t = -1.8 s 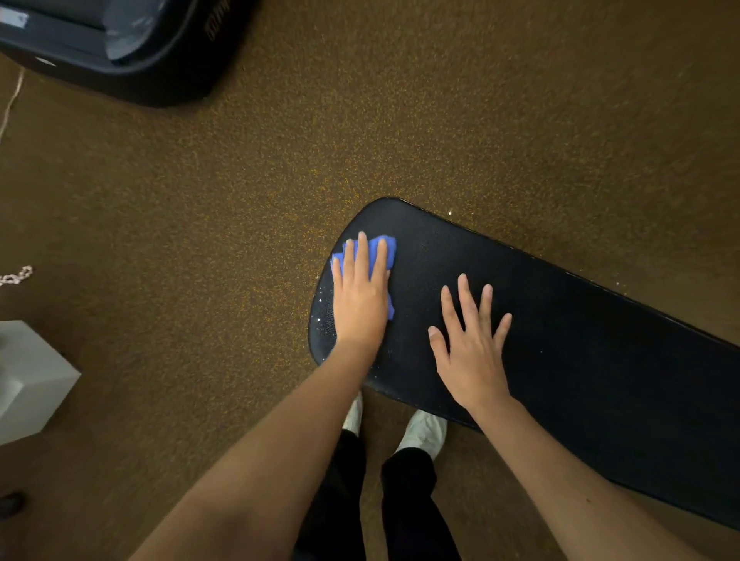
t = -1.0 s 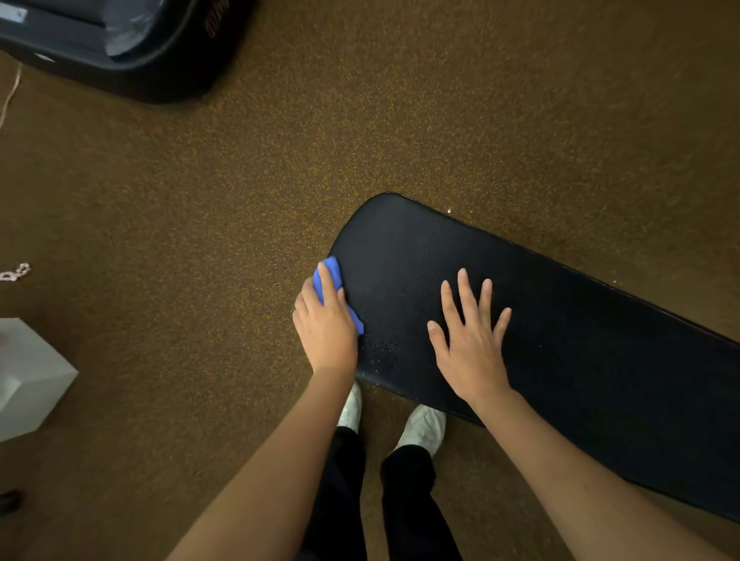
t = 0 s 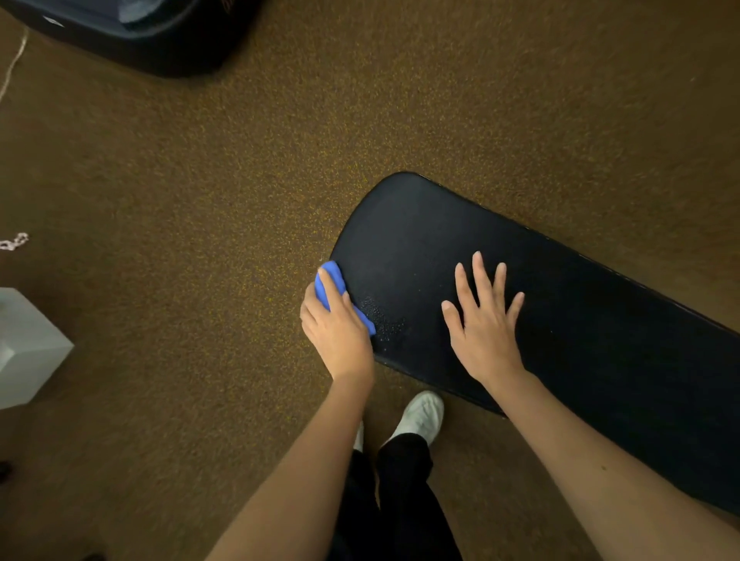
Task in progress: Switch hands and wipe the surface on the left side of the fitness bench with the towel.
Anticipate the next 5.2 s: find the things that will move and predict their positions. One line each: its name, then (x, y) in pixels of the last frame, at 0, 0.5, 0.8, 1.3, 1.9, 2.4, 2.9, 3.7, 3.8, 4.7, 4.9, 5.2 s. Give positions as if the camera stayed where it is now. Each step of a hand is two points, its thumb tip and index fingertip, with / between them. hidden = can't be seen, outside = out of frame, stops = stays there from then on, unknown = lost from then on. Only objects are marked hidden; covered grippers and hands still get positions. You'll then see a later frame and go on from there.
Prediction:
blue towel: (340, 298) (342, 326) (345, 326) (372, 338) (365, 301) (364, 289) (387, 294) (409, 298) (432, 333) (385, 317) (395, 301) (452, 302)
left hand: (342, 298)/(322, 277) (350, 324)/(323, 304) (351, 322)/(322, 308) (390, 347)/(380, 314) (377, 307)/(372, 276) (376, 295)/(375, 265) (392, 309)/(405, 272) (419, 314)/(432, 278) (439, 352)/(459, 313) (403, 326)/(396, 294) (409, 304)/(400, 274) (461, 314)/(467, 276)
right hand: (445, 304)/(459, 264) (455, 316)/(468, 279) (459, 327)/(474, 290) (471, 360)/(490, 323) (483, 363)/(507, 327) (472, 373)/(499, 336) (473, 373)/(499, 336) (488, 373)/(507, 337) (497, 378)/(519, 342) (509, 394)/(532, 354) (514, 395)/(535, 355) (522, 405)/(543, 363)

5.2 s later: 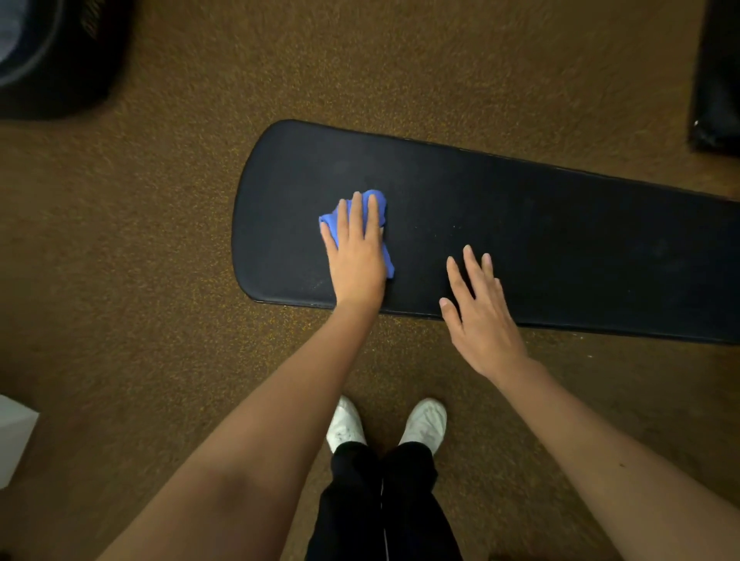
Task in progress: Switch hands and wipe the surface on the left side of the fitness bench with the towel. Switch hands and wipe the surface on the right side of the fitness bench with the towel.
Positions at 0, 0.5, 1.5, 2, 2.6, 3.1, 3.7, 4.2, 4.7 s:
blue towel: (358, 229) (364, 226) (388, 207) (392, 205) (461, 222) (437, 223) (442, 182) (473, 219) (419, 260)
left hand: (370, 238)/(363, 199) (375, 234)/(376, 196) (405, 213)/(407, 176) (343, 183)/(338, 163) (370, 174)/(374, 154) (381, 198)/(384, 171) (371, 191)/(370, 165) (371, 192)/(370, 167) (379, 194)/(381, 171)
right hand: (443, 299)/(451, 255) (442, 298)/(449, 254) (450, 294)/(456, 248) (346, 233)/(354, 187) (439, 228)/(439, 195) (421, 237)/(412, 203) (429, 194)/(420, 163) (457, 228)/(457, 190) (399, 268)/(400, 228)

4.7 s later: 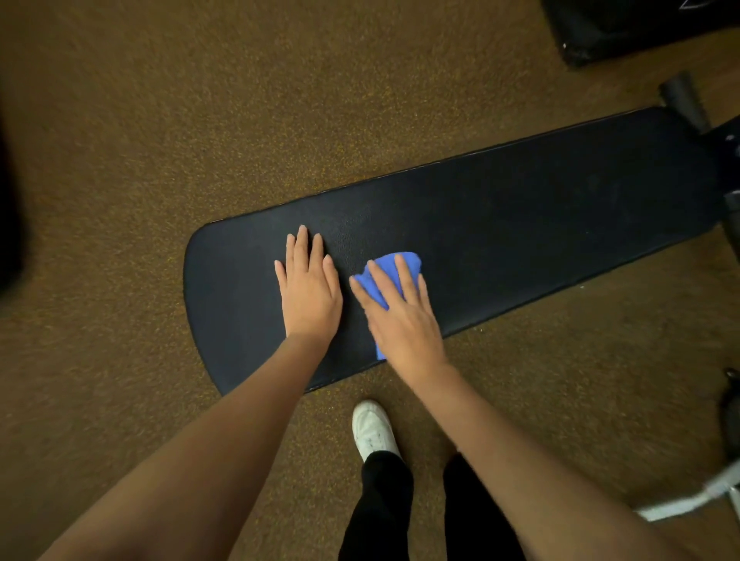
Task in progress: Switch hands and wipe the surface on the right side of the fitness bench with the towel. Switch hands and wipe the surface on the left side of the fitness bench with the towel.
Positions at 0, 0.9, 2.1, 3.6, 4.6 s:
blue towel: (390, 296) (433, 278) (485, 239) (501, 182) (555, 242)
left hand: (322, 256)/(313, 232) (350, 255)/(342, 229) (496, 247)/(487, 218) (520, 181)/(506, 152) (554, 199)/(536, 176)
right hand: (375, 311)/(357, 276) (412, 294)/(406, 252) (543, 256)/(552, 218) (562, 257)/(572, 214) (551, 270)/(569, 215)

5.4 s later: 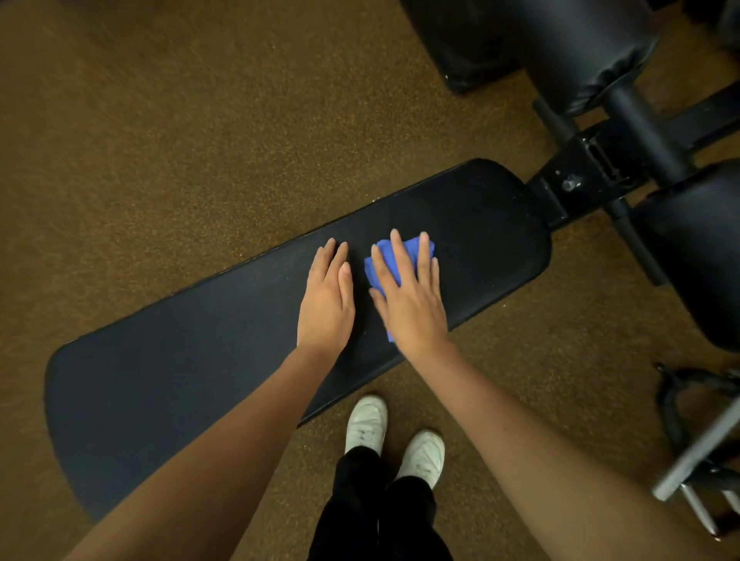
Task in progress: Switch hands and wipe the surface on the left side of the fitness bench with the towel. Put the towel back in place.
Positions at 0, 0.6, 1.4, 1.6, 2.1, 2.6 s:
blue towel: (400, 279) (416, 268) (444, 286) (437, 304) (457, 312) outside
left hand: (342, 265)/(341, 242) (352, 257)/(354, 234) (434, 282)/(408, 251) (426, 297)/(400, 259) (442, 311)/(446, 276) (700, 227)/outside
right hand: (374, 293)/(378, 248) (397, 275)/(404, 234) (454, 300)/(487, 273) (445, 322)/(494, 290) (477, 329)/(493, 279) outside

